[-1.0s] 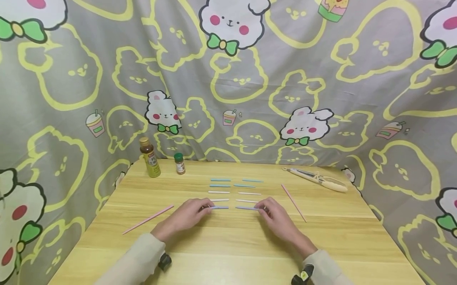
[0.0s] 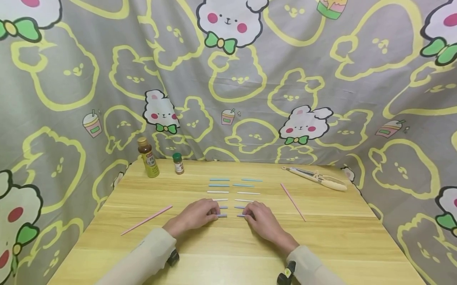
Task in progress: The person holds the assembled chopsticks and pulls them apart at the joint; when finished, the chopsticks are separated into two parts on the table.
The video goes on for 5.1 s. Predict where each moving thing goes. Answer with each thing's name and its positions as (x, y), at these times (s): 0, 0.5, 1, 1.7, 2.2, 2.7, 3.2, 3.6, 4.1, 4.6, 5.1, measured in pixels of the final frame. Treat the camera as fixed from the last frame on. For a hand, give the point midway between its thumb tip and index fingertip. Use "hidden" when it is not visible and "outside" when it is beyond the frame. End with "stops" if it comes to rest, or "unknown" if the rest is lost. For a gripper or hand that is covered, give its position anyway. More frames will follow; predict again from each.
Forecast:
pink chopstick half: (160, 213) (160, 213) (161, 212) (163, 212) (172, 204) (196, 210) (214, 209) (214, 210) (224, 215) (219, 214) (201, 209)
pink chopstick half: (134, 227) (134, 227) (134, 227) (149, 229) (160, 231) (206, 237) (235, 225) (238, 219) (240, 216) (256, 212) (271, 209)
left hand: (218, 219) (218, 218) (200, 212) (167, 212) (176, 196) (195, 200) (212, 207) (213, 210) (228, 218) (222, 215) (205, 213)
right hand: (245, 218) (244, 218) (244, 218) (245, 218) (244, 218) (238, 213) (233, 214) (237, 220) (236, 219) unknown

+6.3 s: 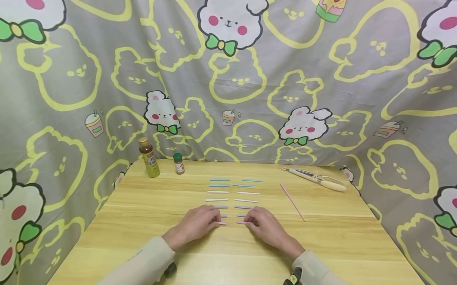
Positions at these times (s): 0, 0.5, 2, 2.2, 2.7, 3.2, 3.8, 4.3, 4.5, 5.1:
pink chopstick half: (286, 193) (286, 193) (278, 191) (268, 194) (227, 212) (224, 214) (224, 216) (212, 210) (196, 212) (203, 224)
pink chopstick half: (298, 212) (298, 212) (295, 204) (287, 204) (249, 213) (243, 215) (243, 216) (255, 209) (277, 207) (263, 224)
left hand: (219, 226) (218, 226) (218, 226) (218, 226) (225, 213) (228, 219) (228, 220) (213, 216) (198, 216) (209, 227)
right hand: (246, 226) (249, 220) (293, 202) (282, 203) (253, 215) (241, 217) (241, 220) (254, 214) (273, 209) (257, 225)

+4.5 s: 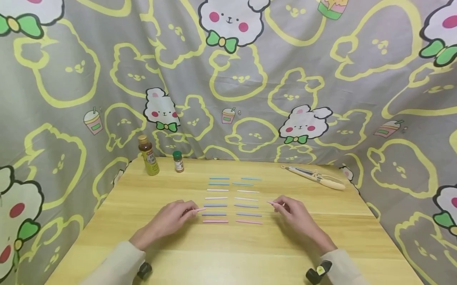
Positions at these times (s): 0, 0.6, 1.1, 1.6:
pink chopstick half: (196, 211) (203, 223) (216, 231) (219, 231)
pink chopstick half: (277, 206) (263, 222) (249, 232) (247, 232)
left hand: (197, 214) (209, 225) (214, 233) (216, 233)
right hand: (273, 208) (257, 224) (247, 234) (246, 235)

